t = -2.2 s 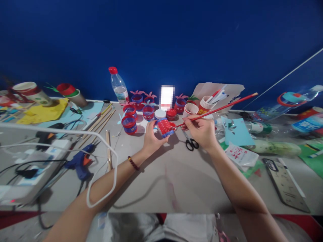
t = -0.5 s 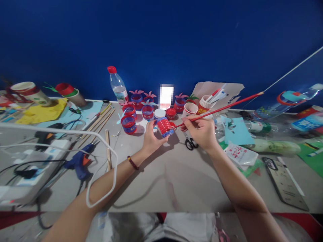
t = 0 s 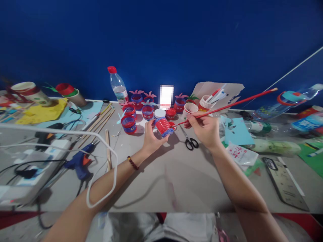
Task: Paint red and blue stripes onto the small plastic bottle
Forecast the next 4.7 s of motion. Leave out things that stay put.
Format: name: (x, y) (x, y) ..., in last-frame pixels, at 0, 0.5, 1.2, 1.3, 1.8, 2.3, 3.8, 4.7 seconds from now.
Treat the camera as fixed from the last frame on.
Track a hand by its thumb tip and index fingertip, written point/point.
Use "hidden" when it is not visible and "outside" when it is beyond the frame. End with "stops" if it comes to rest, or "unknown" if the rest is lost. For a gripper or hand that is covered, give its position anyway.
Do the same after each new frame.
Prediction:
long red paintbrush: (221, 109) (211, 110) (216, 108) (219, 108) (215, 109) (217, 110) (219, 110) (215, 108)

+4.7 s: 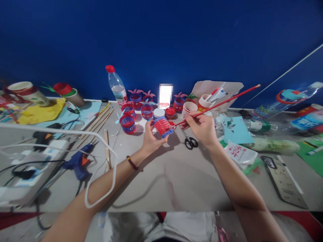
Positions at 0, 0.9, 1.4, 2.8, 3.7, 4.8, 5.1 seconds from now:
long red paintbrush: (214, 107) (210, 110) (204, 112) (213, 105) (205, 113) (213, 108) (202, 115)
right hand: (184, 115)/(185, 120) (179, 119)/(179, 123) (176, 122)/(175, 127) (188, 109)/(190, 115) (176, 120)/(176, 125) (183, 115)/(184, 119) (174, 125)/(172, 128)

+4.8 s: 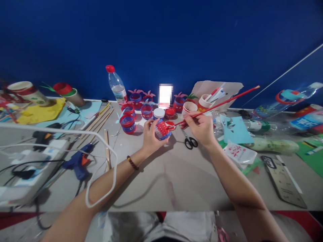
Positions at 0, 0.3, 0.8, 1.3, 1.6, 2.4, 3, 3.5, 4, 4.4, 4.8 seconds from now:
long red paintbrush: (213, 108) (202, 115) (208, 111) (208, 106) (212, 105) (209, 111) (209, 106) (208, 111) (209, 111) (210, 107) (215, 105)
right hand: (184, 115)/(184, 118) (174, 124)/(173, 128) (179, 118)/(179, 123) (186, 111)/(187, 117) (189, 109)/(190, 114) (181, 117)/(180, 121) (188, 109)/(189, 115) (179, 119)/(178, 121) (180, 117)/(179, 120) (185, 112)/(186, 116) (190, 109)/(190, 114)

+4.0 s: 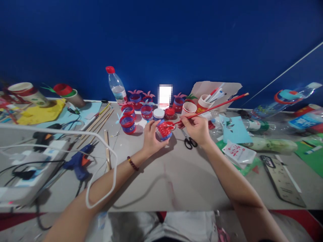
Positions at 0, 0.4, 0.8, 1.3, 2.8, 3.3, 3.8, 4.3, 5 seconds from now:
long red paintbrush: (207, 111) (208, 107) (214, 105) (204, 112) (201, 111) (201, 111) (203, 109) (218, 105) (192, 134)
right hand: (179, 117)/(179, 120) (185, 112)/(185, 116) (189, 109)/(189, 114) (177, 118)/(177, 121) (186, 112)/(186, 115) (183, 114)/(182, 117) (188, 111)/(188, 114) (195, 105)/(195, 110) (173, 140)/(175, 120)

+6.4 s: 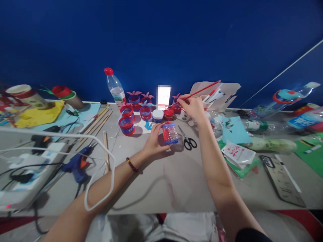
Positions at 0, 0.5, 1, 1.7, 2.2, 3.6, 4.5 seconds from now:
long red paintbrush: (195, 93) (190, 101) (186, 103) stops
right hand: (178, 99)/(176, 102) (177, 105)/(174, 108) stops

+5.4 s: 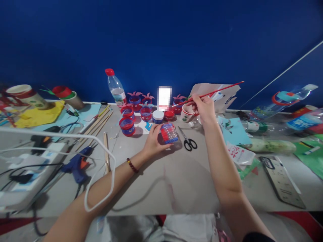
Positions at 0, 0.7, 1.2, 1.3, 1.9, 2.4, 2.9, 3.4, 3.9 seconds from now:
long red paintbrush: (206, 95) (202, 108) (200, 109) (201, 109) (205, 107) (200, 111) (206, 107) (198, 112) (205, 108)
right hand: (191, 91)/(188, 101) (184, 113)/(183, 117) (181, 115)/(180, 119) (181, 114)/(181, 118) (187, 111)/(186, 116) (178, 116)/(177, 121) (183, 112)/(184, 118) (175, 119)/(175, 126) (181, 114)/(182, 119)

